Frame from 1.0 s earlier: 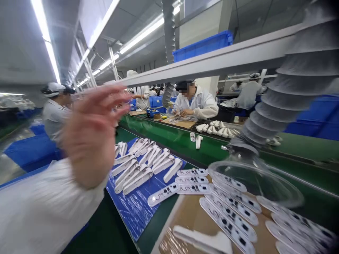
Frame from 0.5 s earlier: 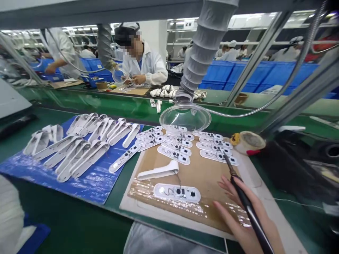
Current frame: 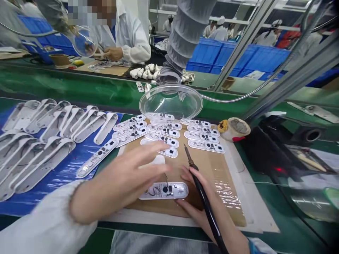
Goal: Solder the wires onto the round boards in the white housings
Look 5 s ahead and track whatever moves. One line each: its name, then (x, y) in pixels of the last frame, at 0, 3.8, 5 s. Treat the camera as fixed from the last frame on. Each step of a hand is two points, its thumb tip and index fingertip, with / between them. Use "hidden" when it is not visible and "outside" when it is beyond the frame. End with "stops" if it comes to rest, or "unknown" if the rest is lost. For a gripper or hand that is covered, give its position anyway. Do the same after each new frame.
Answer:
black soldering iron: (204, 198) hidden (243, 193)
white plastic housing with wires: (158, 162) (143, 166) (166, 160)
white oval circuit board panel: (163, 190) (168, 185) (151, 186)
left hand: (157, 172)/(165, 165) (174, 170)/(171, 172) (179, 173)/(180, 180)

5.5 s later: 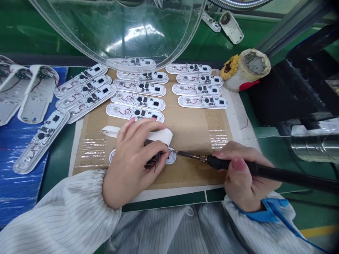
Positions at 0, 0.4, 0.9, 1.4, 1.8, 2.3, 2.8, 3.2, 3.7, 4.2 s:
black soldering iron: (249, 168) (250, 169) (251, 169) (261, 166) (209, 170) (198, 167) (260, 164) (254, 169) (247, 170) (243, 171)
left hand: (165, 147)/(166, 154) (165, 147)/(166, 154) (165, 148)/(167, 153) (164, 146)/(167, 152) (161, 161)/(168, 164) (167, 159)/(171, 162) (158, 155)/(164, 160) (159, 151)/(161, 158) stops

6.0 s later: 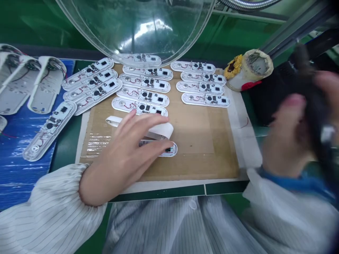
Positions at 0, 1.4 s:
black soldering iron: (315, 106) (259, 153)
left hand: (159, 150)/(169, 149) (160, 148)/(163, 154)
right hand: (275, 103)/(287, 80) (230, 146)/(237, 133)

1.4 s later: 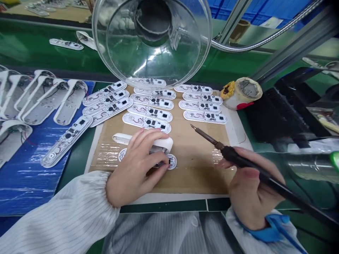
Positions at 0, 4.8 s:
white plastic housing with wires: (145, 141) outside
white oval circuit board panel: (148, 159) outside
white plastic housing with wires: (12, 141) outside
left hand: (164, 160)/(167, 166) (14, 128)/(39, 131)

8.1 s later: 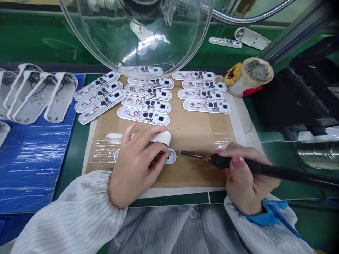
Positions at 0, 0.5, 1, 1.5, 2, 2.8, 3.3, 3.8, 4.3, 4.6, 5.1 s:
black soldering iron: (249, 167) (242, 166) (243, 168) (245, 169) (255, 163) (196, 165) (217, 169) (253, 174) (248, 175) (255, 169) (261, 163)
left hand: (165, 148)/(166, 155) (165, 148)/(165, 155) (164, 148)/(165, 154) (165, 147)/(167, 153) (163, 146)/(167, 154) (164, 159)/(168, 159) (163, 156)/(166, 161) (164, 156)/(165, 162) (163, 156)/(164, 162) (166, 158)/(166, 162) (158, 161)/(167, 160)
right hand: (232, 152)/(219, 154) (218, 155)/(210, 155) (223, 158)/(214, 158) (217, 159)/(211, 158) (251, 161)/(239, 150) (169, 163)/(176, 132) (182, 162)/(193, 134) (235, 159)/(221, 162) (220, 165)/(213, 167) (257, 156)/(239, 162) (254, 154)/(237, 152)

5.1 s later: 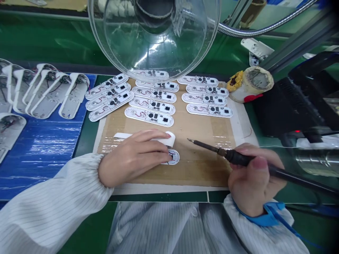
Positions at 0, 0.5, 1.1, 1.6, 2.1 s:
black soldering iron: (257, 164) (250, 169) (244, 168) (248, 169) (243, 166)
left hand: (162, 159)/(170, 158) (166, 154)/(169, 158) (167, 153)/(168, 157) stops
right hand: (251, 155)/(235, 154) (247, 161)/(228, 163) (227, 157)/(215, 161) (237, 156)/(224, 160) (227, 154)/(215, 158)

